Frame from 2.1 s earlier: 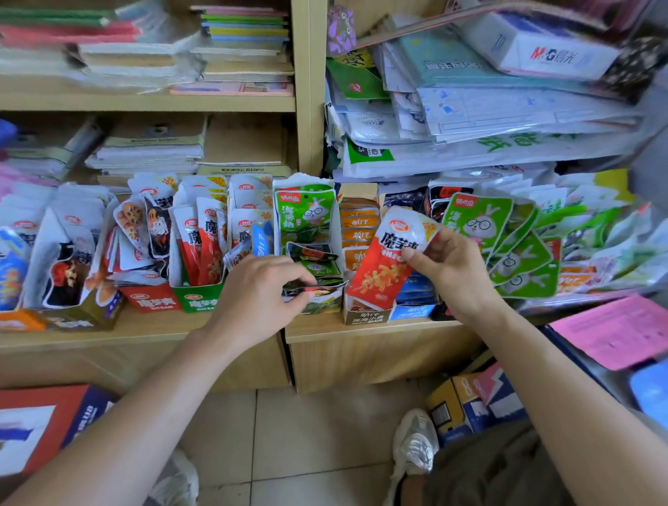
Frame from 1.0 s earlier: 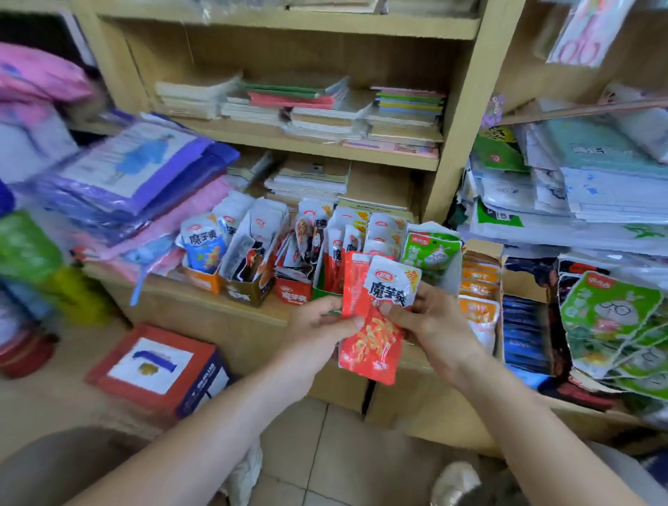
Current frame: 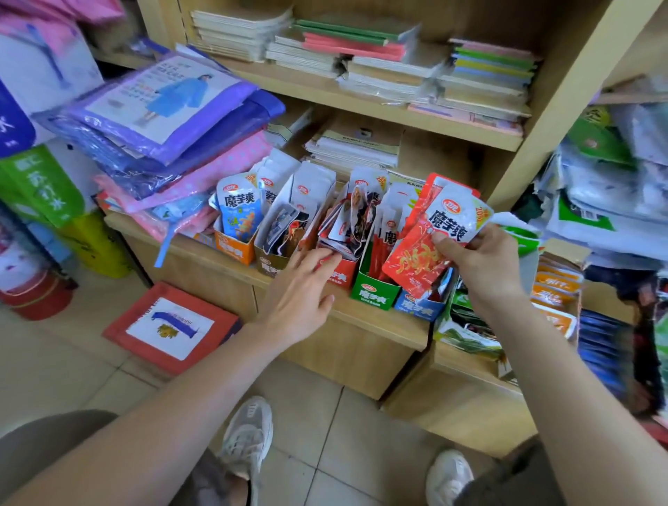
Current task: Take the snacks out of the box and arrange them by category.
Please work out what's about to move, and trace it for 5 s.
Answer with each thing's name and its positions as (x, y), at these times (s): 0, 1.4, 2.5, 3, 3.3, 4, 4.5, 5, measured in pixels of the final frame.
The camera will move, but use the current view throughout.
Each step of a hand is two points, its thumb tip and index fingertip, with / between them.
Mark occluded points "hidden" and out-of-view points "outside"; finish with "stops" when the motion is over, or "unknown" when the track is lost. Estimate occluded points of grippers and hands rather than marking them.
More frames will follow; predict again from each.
red and white konjac snack packet: (436, 240) (436, 240) (358, 210) (352, 206) stops
red and white konjac snack packet: (423, 209) (427, 205) (337, 192) hidden hidden hidden hidden hidden
black lotus root snack packet: (361, 217) (343, 248) (278, 176) (281, 184) (291, 194) (310, 204) (419, 250) (583, 281)
black lotus root snack packet: hidden hidden hidden hidden hidden hidden (388, 283) (507, 276)
left hand: (333, 294)/(336, 250) (332, 240)/(319, 262) (240, 174)/(242, 178) (244, 183)/(246, 179) (255, 192)/(254, 198) (277, 200)/(276, 195) (386, 239)/(384, 235) (502, 289)/(491, 257)
right hand: (433, 235)/(440, 227) (440, 231)/(444, 224) (354, 208)/(366, 195) (354, 254)/(350, 231) (316, 298)/(324, 250) (374, 257)/(383, 231) (430, 262)/(438, 241) (615, 302)/(623, 293)

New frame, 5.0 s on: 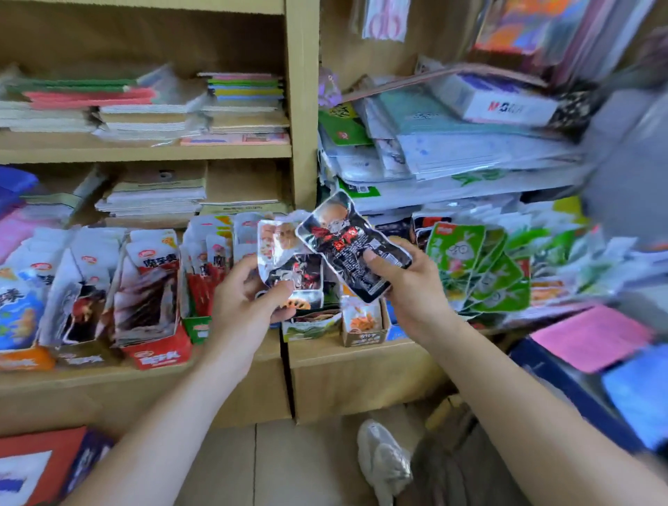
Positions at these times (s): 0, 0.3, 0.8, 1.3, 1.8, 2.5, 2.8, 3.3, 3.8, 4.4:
black lotus root snack packet: (353, 246) (480, 244) (541, 254) (545, 261) (533, 259) (453, 281) (458, 300) hidden hidden hidden
black lotus root snack packet: (291, 268) (357, 262) (419, 250) (446, 248) (451, 242) (438, 259) (445, 276) (446, 288) (434, 282) hidden
bunch of green rabbit snack packets: (498, 280) (498, 280) (498, 280) (498, 280) (498, 280) (498, 280) (498, 280) (500, 280) (475, 260) (538, 259)
left hand: (289, 281)/(275, 258) (355, 271)/(348, 255) (422, 260)/(410, 241) (456, 268)/(432, 226) (444, 255)/(434, 237) (438, 252)/(440, 232) (465, 270)/(458, 259) (452, 290)/(463, 276) (437, 288)/(444, 282) (471, 245)/(467, 220)
right hand: (363, 256)/(370, 246) (488, 250)/(505, 239) (550, 255)/(559, 246) (555, 258)/(565, 249) (555, 254)/(547, 248) (460, 281)/(454, 249) (464, 310)/(463, 274) (500, 296)/(502, 284) (463, 262)/(487, 244) (557, 241)/(555, 250)

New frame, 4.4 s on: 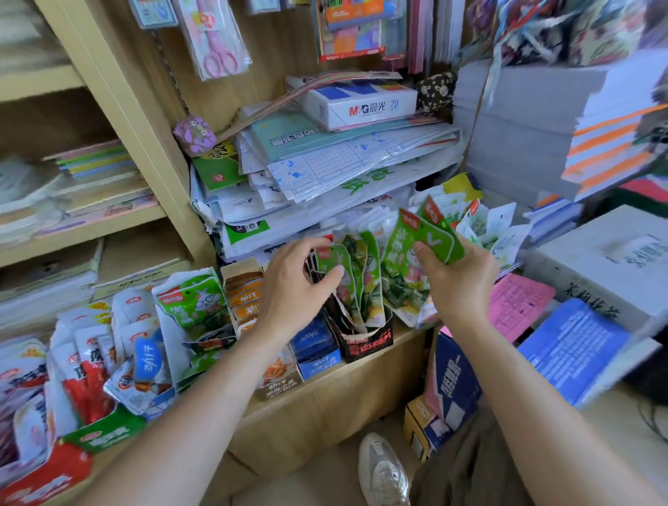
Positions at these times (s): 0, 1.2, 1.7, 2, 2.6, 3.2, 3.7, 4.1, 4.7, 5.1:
bunch of green rabbit snack packets: (417, 256) (430, 257) (288, 292) (252, 289) (250, 279) (230, 286) (235, 281) (190, 336) (210, 357) (210, 357)
bunch of green rabbit snack packets: (347, 280) (286, 239) (119, 311) (98, 334) (177, 319) (187, 337) stops
black lotus root snack packet: hidden hidden hidden hidden hidden (199, 340) (166, 320) (75, 332) (83, 355) (93, 368)
left hand: (340, 265)/(331, 240) (241, 210)/(225, 215) (73, 305)/(53, 323) (88, 320)/(83, 332) (176, 297)/(177, 296) (193, 357)/(189, 330) (139, 321)/(137, 322) (23, 342)/(20, 344) (38, 361)/(38, 359) (61, 366)/(60, 366)
right hand: (419, 238)/(425, 245) (449, 239)/(451, 242) (313, 261)/(320, 269) (280, 262)/(283, 264) (269, 254)/(273, 258) (241, 265)/(246, 266) (249, 263)/(251, 264) (188, 312)/(193, 321) (207, 345)/(211, 308) (231, 372)/(206, 337)

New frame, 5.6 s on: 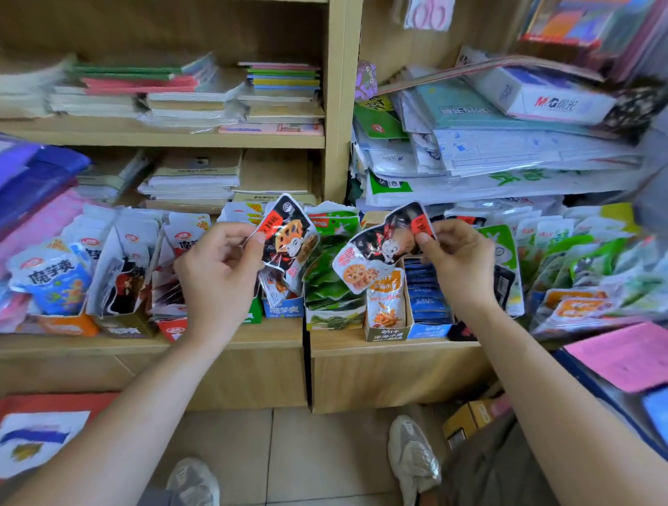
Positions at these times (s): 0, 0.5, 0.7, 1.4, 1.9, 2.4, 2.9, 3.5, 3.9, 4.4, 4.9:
black lotus root snack packet: (286, 239) (380, 240) (428, 247) (465, 221) (465, 250) (458, 219) (470, 251) (471, 257) (468, 274) (481, 284) (484, 285)
black lotus root snack packet: (382, 246) (563, 215) (595, 233) (506, 280) (487, 296) (487, 293) (485, 299) (484, 297) (491, 305) hidden hidden
green rabbit snack packet: (503, 261) (503, 261) (503, 261) (503, 261) (503, 261) (503, 261) (503, 261) (503, 261) (503, 261) (538, 228) (492, 205)
left hand: (256, 233)/(255, 230) (340, 237)/(343, 237) (392, 242)/(395, 243) (440, 227)/(437, 228) (461, 264)/(469, 238) (444, 226)/(453, 218) (463, 255)/(473, 211) (495, 260)/(485, 235) (492, 286)/(479, 259) (484, 288)/(475, 266) (412, 298)/(412, 278)
right hand: (421, 237)/(424, 237) (607, 239)/(619, 249) (646, 255)/(654, 261) (513, 286)/(514, 284) (493, 302)/(489, 284) (493, 310)/(492, 279) (497, 306)/(491, 283) (493, 309)/(487, 285) (528, 285)/(529, 273) (554, 250)/(557, 246) (516, 228)/(523, 231)

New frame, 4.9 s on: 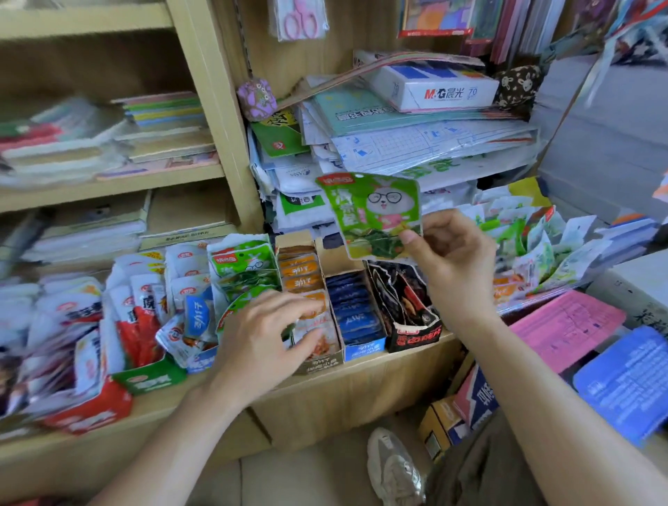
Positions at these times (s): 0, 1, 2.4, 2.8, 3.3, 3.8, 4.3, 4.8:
green rabbit snack packet: (374, 216) (215, 325) hidden hidden hidden hidden hidden hidden
small orange snack packet: hidden hidden (273, 363) (281, 321) (285, 313) stops
small blue and clear snack packet: hidden hidden hidden hidden (340, 278) (347, 247) (342, 244) (340, 278)
left hand: (321, 328)/(321, 305) (195, 348)/(174, 329) (295, 368)/(297, 315) (313, 331)/(307, 302) (329, 316)/(312, 287) (325, 300)/(315, 279) (311, 275)/(304, 248) (323, 324)/(312, 281)
right hand: (407, 233)/(415, 236) (252, 336)/(248, 319) (331, 358)/(323, 350) (325, 325)/(322, 278) (347, 293)/(344, 281) (373, 238)/(368, 241) (374, 238)/(369, 234) (354, 293)/(344, 275)

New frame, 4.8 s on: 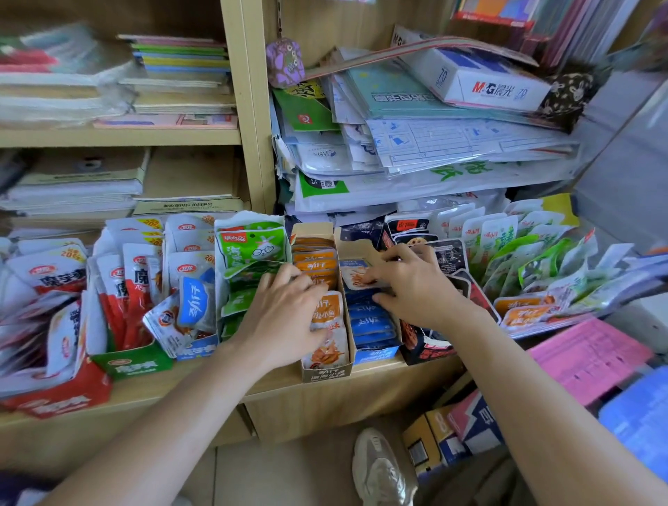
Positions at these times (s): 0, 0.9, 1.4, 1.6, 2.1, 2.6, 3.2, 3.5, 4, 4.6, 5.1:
small orange snack packet: hidden hidden (339, 359) (335, 363) (316, 295) (314, 303) (288, 303) stops
small blue and clear snack packet: (195, 303) (195, 303) (195, 303) (195, 303) (195, 303) (195, 303) (205, 308) (210, 311) (208, 297) (233, 269) (258, 243)
small blue and clear snack packet: (168, 327) (168, 327) (168, 327) (168, 327) (168, 327) hidden hidden hidden hidden (111, 295) (112, 284)
left hand: (337, 324)/(329, 274) (327, 310)/(320, 307) (338, 351)/(335, 352) (333, 370)/(332, 369) (316, 298)/(317, 273) (186, 307)/(185, 282) (157, 393)/(182, 338) (143, 336)/(152, 300) (223, 348)/(205, 296) (79, 315)/(91, 306) (44, 286)/(60, 283)
right hand: (373, 294)/(363, 273) (364, 291)/(359, 240) (357, 373)/(361, 300) (351, 377)/(352, 303) (350, 362)/(327, 305) (318, 337)/(320, 316) (185, 354)/(202, 314) (210, 331)/(217, 310) (216, 296)/(205, 274) (211, 308)/(197, 283) (287, 229)/(289, 231)

